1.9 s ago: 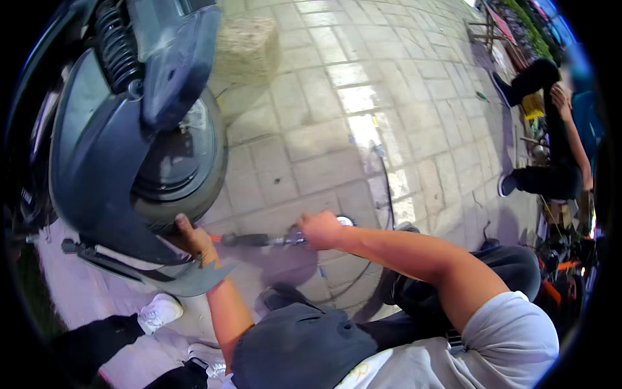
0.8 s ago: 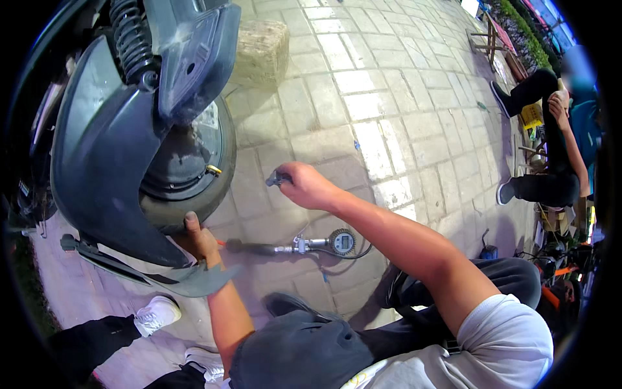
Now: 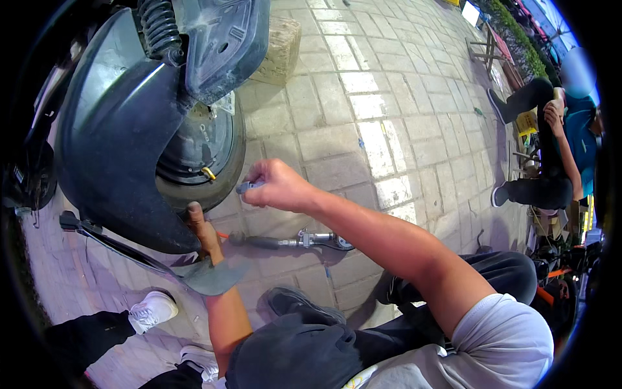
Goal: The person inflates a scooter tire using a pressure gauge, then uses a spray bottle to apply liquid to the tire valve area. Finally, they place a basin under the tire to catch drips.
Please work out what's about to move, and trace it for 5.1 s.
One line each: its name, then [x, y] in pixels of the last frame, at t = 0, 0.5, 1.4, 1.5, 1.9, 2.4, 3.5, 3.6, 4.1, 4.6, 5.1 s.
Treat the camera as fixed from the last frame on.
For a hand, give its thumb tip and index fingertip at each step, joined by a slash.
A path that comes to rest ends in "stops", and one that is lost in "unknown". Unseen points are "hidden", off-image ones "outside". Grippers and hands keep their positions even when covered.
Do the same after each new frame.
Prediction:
black air hose with metal chuck: [249, 187] [300, 180] [288, 175] [286, 175] [290, 172] stops
left hand: [191, 203]/[178, 198] [177, 206]/[169, 195] [187, 203]/[179, 191] [188, 203]/[179, 191] [193, 198]/[175, 187] [197, 197]/[173, 186] [193, 198]/[172, 189] [192, 199]/[171, 191] [198, 192]/[177, 187] [213, 201]/[195, 195] [196, 196]/[179, 191]
right hand: [244, 197]/[250, 189] [223, 201]/[223, 186] [206, 192]/[209, 167] [206, 191]/[210, 167] [208, 185]/[219, 173] [248, 152]/[211, 159] [235, 165]/[217, 179] [233, 171]/[221, 185] [293, 208]/[296, 204] [253, 142]/[256, 141] [227, 145]/[211, 154]

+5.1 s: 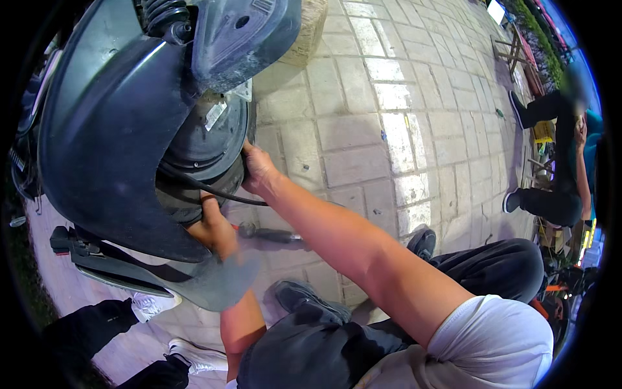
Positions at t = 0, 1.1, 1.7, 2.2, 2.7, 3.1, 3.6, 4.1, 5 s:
black air hose with metal chuck: [243, 200] [313, 163] [408, 162] stops
left hand: [206, 190]/[187, 183] [216, 188]/[199, 178] [216, 192]/[195, 188] [229, 185]/[202, 183] [206, 186]/[185, 178] [221, 200]/[203, 195] [205, 190]/[181, 190] [218, 208]/[195, 194] [175, 220]/[164, 203]
right hand: [241, 131]/[224, 139] [216, 194]/[247, 198] [337, 146]/[337, 152] [269, 128]/[243, 147] [251, 130]/[221, 138] [243, 164]/[214, 191] [262, 139]/[223, 147] [255, 154]/[214, 171] [268, 130]/[249, 143]

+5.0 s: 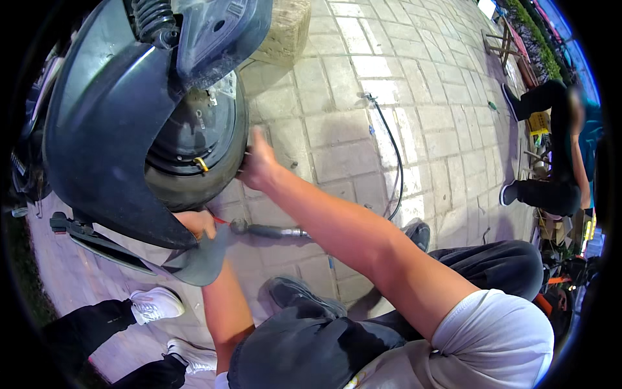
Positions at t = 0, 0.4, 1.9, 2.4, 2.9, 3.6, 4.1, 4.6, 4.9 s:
black air hose with metal chuck: [398, 154] [398, 154] [331, 143] [359, 176] [346, 172] [346, 173] [344, 171] [254, 153] [284, 162]
left hand: [166, 219]/[155, 205] [158, 215]/[151, 193] [137, 208]/[136, 187] [152, 211]/[146, 190] [168, 203]/[162, 184] [170, 202]/[165, 183] [167, 204]/[161, 186] [171, 203]/[165, 186] [171, 227]/[166, 211]
right hand: [254, 131]/[237, 144] [231, 149]/[217, 165] [322, 152]/[325, 137] [297, 187]/[291, 168] [282, 191]/[274, 169] [277, 189]/[269, 168] [278, 188]/[268, 167] [260, 147]/[249, 135] [220, 195]/[207, 160]

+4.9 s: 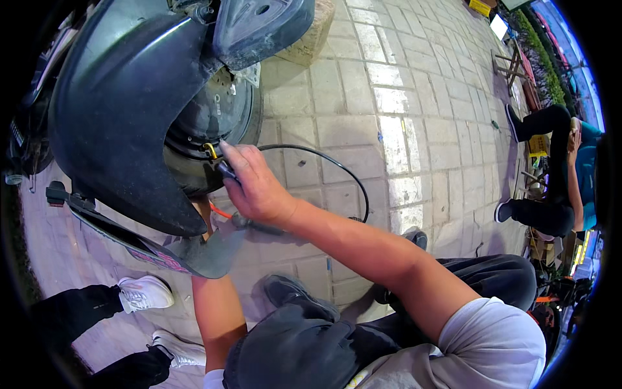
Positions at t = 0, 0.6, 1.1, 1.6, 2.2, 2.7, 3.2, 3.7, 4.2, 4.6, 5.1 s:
digital tire inflator gauge: [354, 220] [354, 220] [354, 220] [354, 220] [346, 228] [313, 220] [296, 228] [301, 217] [307, 203] stops
black air hose with metal chuck: [313, 151] [302, 156] [296, 153] [315, 153] [326, 142] [326, 142] [326, 142] [326, 142] [326, 142] [376, 197] [340, 136]
scooter rear wheel with black tire: [216, 119] [216, 110] [218, 109] [212, 109] [204, 111] [204, 111] [204, 111] [204, 111] [223, 110] [236, 99] [236, 99]
left hand: [173, 210]/[168, 192] [176, 216]/[171, 200] [178, 216]/[174, 201] [181, 216]/[176, 202] [201, 193]/[193, 187] [276, 237]/[275, 220] [272, 270]/[259, 257] [211, 238]/[203, 227] [170, 193]/[181, 173] [262, 208]/[265, 208] [295, 212]/[302, 207]
right hand: [232, 180]/[225, 141] [214, 152]/[219, 129] [212, 150]/[223, 149] [206, 155]/[222, 148] [349, 241]/[360, 223] [325, 218]/[317, 205] [301, 229]/[299, 224] [313, 220]/[304, 208] [299, 209]/[291, 193] [364, 292]/[357, 278] [318, 170]/[311, 154]

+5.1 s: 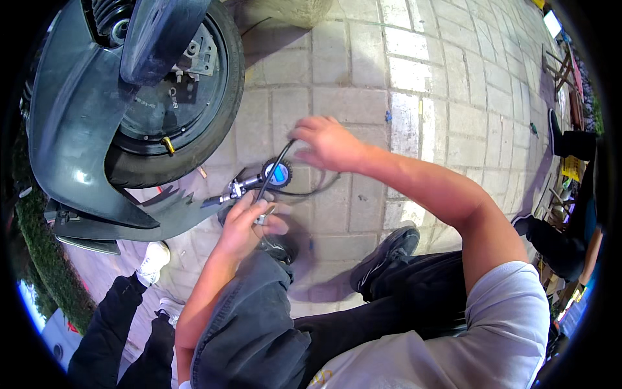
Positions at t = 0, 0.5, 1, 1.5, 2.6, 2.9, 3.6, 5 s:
digital tire inflator gauge: [277, 175] [277, 175] [273, 176] [270, 177] [275, 192] [275, 192] [270, 197] [270, 197]
black air hose with metal chuck: [290, 145] [296, 122] [316, 127] [349, 150] [362, 174] [356, 169] [274, 124] [267, 120]
left hand: [264, 204]/[274, 197] [243, 186]/[254, 183] [247, 176]/[257, 174] [242, 188]/[231, 171] [228, 184]/[236, 192] [228, 183]/[234, 189] [150, 194]/[153, 164] [136, 157]/[131, 144]
right hand: [296, 159]/[289, 141] [267, 214]/[269, 204] [269, 204]/[247, 176] [277, 181]/[278, 158] [312, 216]/[296, 195] [308, 214]/[292, 193] [201, 188]/[187, 160] [194, 170]/[177, 152]

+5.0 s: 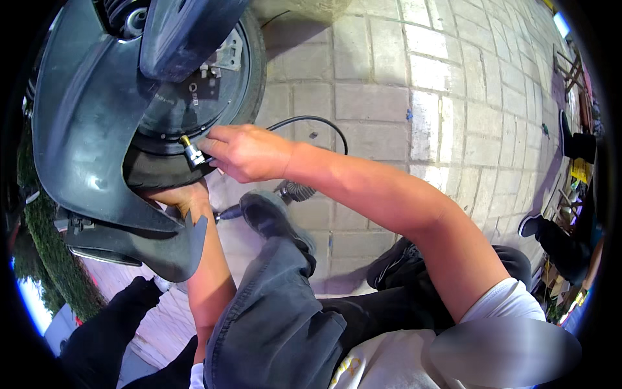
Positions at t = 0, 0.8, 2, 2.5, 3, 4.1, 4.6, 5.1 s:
digital tire inflator gauge: [296, 191] [296, 191] hidden [295, 195] [291, 187] [307, 188] [307, 203] [309, 218]
black air hose with metal chuck: [309, 118] [324, 118] [322, 118] [325, 120] [322, 118] [334, 136] [333, 140] [323, 145]
scooter rear wheel with black tire: [199, 102] [206, 88] stops
left hand: [156, 150]/[150, 136] [166, 179]/[179, 154] [282, 180]/[275, 172] [292, 203]/[287, 177] [308, 219]/[300, 196] [286, 211]/[273, 187] [284, 229]/[275, 213] [281, 241]/[270, 224]
right hand: [220, 165]/[203, 145] [219, 168]/[209, 151] [216, 170]/[204, 150] [214, 171]/[212, 154] [215, 163]/[209, 148] [216, 163]/[204, 145] [216, 165]/[201, 147] [207, 171]/[205, 154]

